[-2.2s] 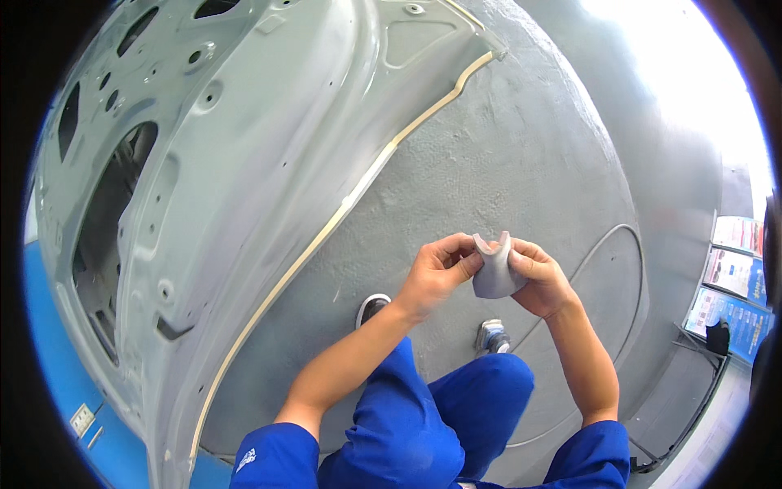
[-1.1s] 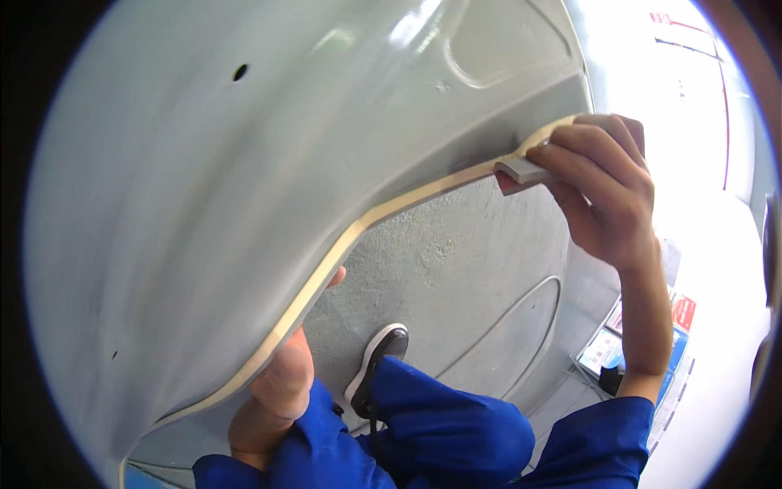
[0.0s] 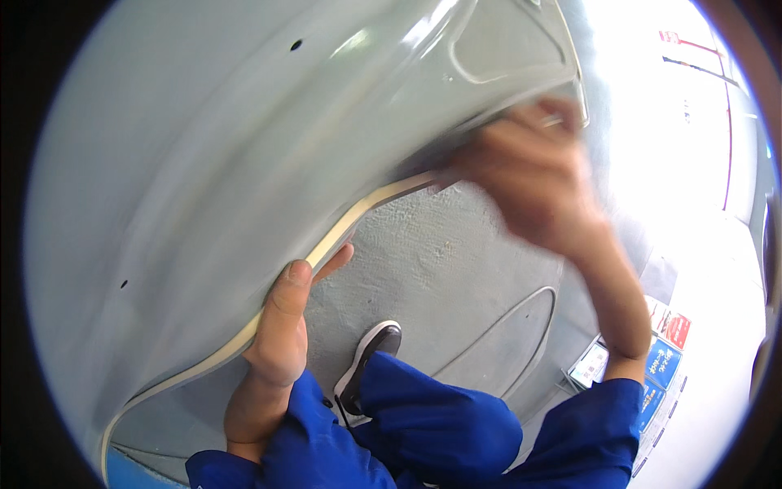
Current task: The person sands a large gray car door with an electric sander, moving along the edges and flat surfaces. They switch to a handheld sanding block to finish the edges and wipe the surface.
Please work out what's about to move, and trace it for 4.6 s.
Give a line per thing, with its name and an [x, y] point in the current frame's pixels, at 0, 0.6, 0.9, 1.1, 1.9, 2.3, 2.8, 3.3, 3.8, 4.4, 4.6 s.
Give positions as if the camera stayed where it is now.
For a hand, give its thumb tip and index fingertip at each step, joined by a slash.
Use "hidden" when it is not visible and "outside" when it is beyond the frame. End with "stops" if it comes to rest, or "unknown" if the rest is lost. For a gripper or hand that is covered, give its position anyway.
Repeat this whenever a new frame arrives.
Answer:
folded gray and red sanding sponge: [450, 172] [501, 150] [485, 152] [415, 181] [503, 133] [473, 181] [393, 200] [470, 171] [459, 169] [519, 135] [508, 140]
left hand: [286, 266]/[314, 216] [300, 263]/[320, 224] [305, 249]/[324, 213] [310, 248]/[327, 214] [307, 238]/[322, 211] [306, 232]/[327, 208] [298, 225]/[322, 200] [295, 225]/[321, 202] [297, 229]/[319, 207] [299, 228]/[323, 201] [298, 226]/[321, 199]
right hand: [471, 178]/[462, 173] [498, 165]/[485, 160] [487, 161]/[476, 156] [460, 180]/[441, 173] [513, 142]/[497, 137] [453, 182]/[452, 174] [398, 188]/[403, 181] [450, 163]/[459, 184] [453, 154]/[460, 177] [540, 119]/[530, 137] [525, 126]/[518, 146]

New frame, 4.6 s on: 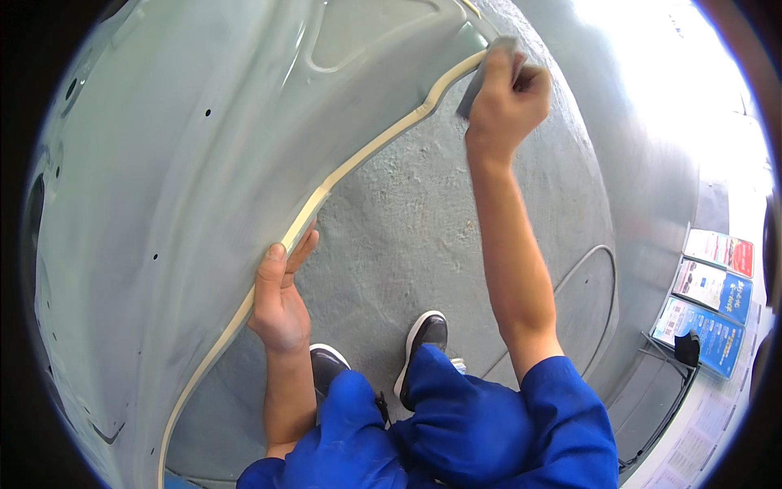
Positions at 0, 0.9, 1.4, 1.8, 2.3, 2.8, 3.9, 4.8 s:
folded gray and red sanding sponge: [484, 75] [504, 49] [386, 171] [269, 291] [185, 300] hidden hidden [223, 364]
left hand: [265, 249]/[290, 213] [265, 253]/[287, 220] [226, 359]/[226, 301] [195, 388]/[194, 338] [247, 305]/[273, 257] [306, 277]/[329, 246] [318, 281]/[328, 258] [316, 351]/[343, 338]
right hand: [495, 49]/[500, 78] [493, 27]/[505, 24] [387, 175]/[363, 165] [294, 290]/[256, 290] [203, 360]/[205, 351] [200, 351]/[211, 326] [173, 339]/[171, 311] [247, 371]/[216, 376]

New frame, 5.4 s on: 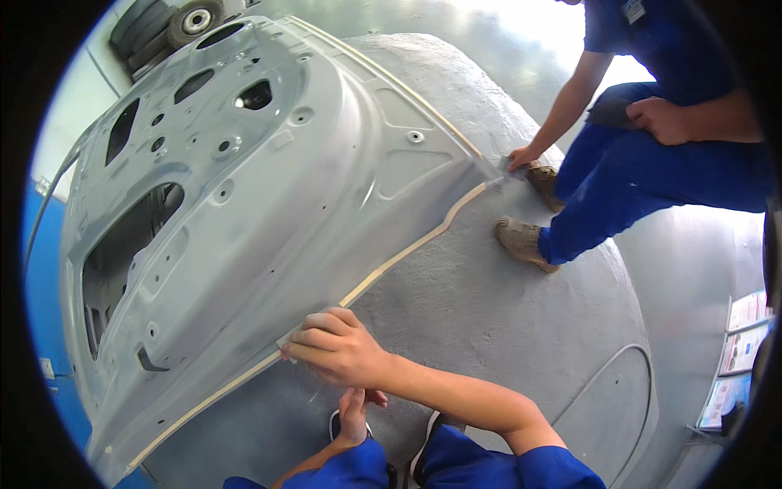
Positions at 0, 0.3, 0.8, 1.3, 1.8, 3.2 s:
folded gray and red sanding sponge: [288, 342] [289, 341] [292, 340] [307, 325] [284, 291] [315, 278]
left hand: [355, 385]/[376, 385] [358, 384]/[379, 384] [361, 385]/[382, 386] [360, 388]/[378, 388] [187, 390]/[194, 366] [144, 235]/[155, 236]
right hand: [305, 358]/[287, 347] [304, 358]/[286, 346] [311, 357]/[289, 345] [340, 324]/[311, 309] [311, 290]/[296, 281] [354, 247]/[333, 238]

